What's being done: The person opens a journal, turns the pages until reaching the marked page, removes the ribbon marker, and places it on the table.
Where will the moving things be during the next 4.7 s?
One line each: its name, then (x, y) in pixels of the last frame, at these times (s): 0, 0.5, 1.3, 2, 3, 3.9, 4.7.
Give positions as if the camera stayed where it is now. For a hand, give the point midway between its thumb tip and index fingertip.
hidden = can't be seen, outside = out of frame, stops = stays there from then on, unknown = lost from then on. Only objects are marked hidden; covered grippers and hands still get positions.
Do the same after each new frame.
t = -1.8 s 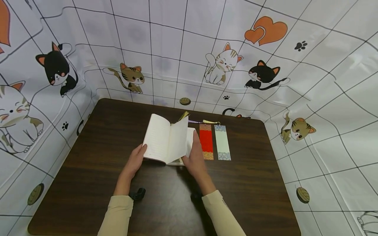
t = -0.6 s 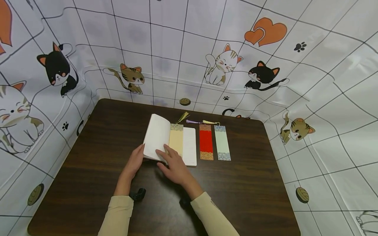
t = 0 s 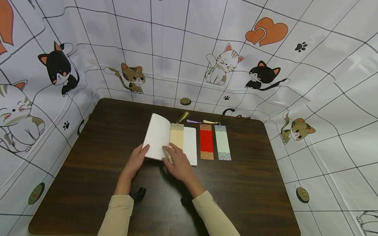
pale yellow tasseled bookmark: (177, 140) (176, 142) (175, 142) (183, 138) (231, 137) (237, 141) (236, 141)
right hand: (162, 152) (182, 149) (180, 145) (189, 142) (236, 140) (242, 145) (208, 139)

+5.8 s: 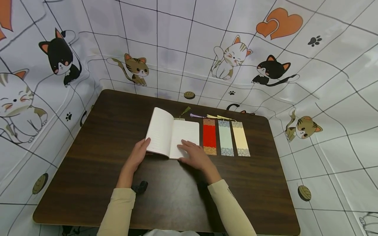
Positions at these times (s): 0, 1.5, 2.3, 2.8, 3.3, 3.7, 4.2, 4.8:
right hand: (176, 152) (184, 136) (162, 148) (167, 147) (178, 150) (178, 151) (180, 152) (186, 145)

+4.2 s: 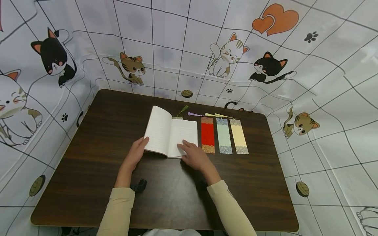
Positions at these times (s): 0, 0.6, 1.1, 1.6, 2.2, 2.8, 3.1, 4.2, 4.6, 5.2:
right hand: (178, 151) (184, 143) (177, 136) (164, 145) (164, 145) (176, 149) (177, 150) (188, 137) (173, 138) (161, 144)

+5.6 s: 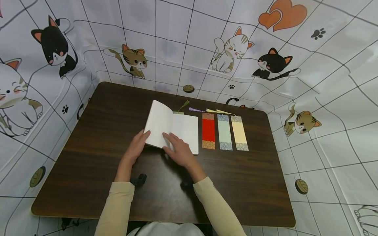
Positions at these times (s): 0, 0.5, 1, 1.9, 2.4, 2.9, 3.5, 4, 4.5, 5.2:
blue and green tasseled bookmark: (179, 113) (179, 113) (179, 113) (179, 113) (179, 113) (179, 113) (179, 113) (174, 128) stops
right hand: (161, 140) (168, 141) (177, 145) (183, 143) (186, 129) (167, 135) (160, 139) (172, 132) (180, 133) (179, 131)

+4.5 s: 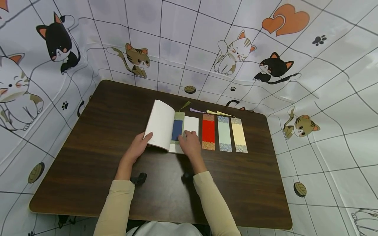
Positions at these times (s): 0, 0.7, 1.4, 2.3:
white-paged journal: (171, 129) (171, 129) (174, 130) (182, 132)
blue and green tasseled bookmark: (177, 128) (179, 128) (199, 126) (250, 130)
left hand: (152, 132) (152, 132) (156, 128) (174, 129)
right hand: (180, 133) (180, 132) (201, 131) (254, 136)

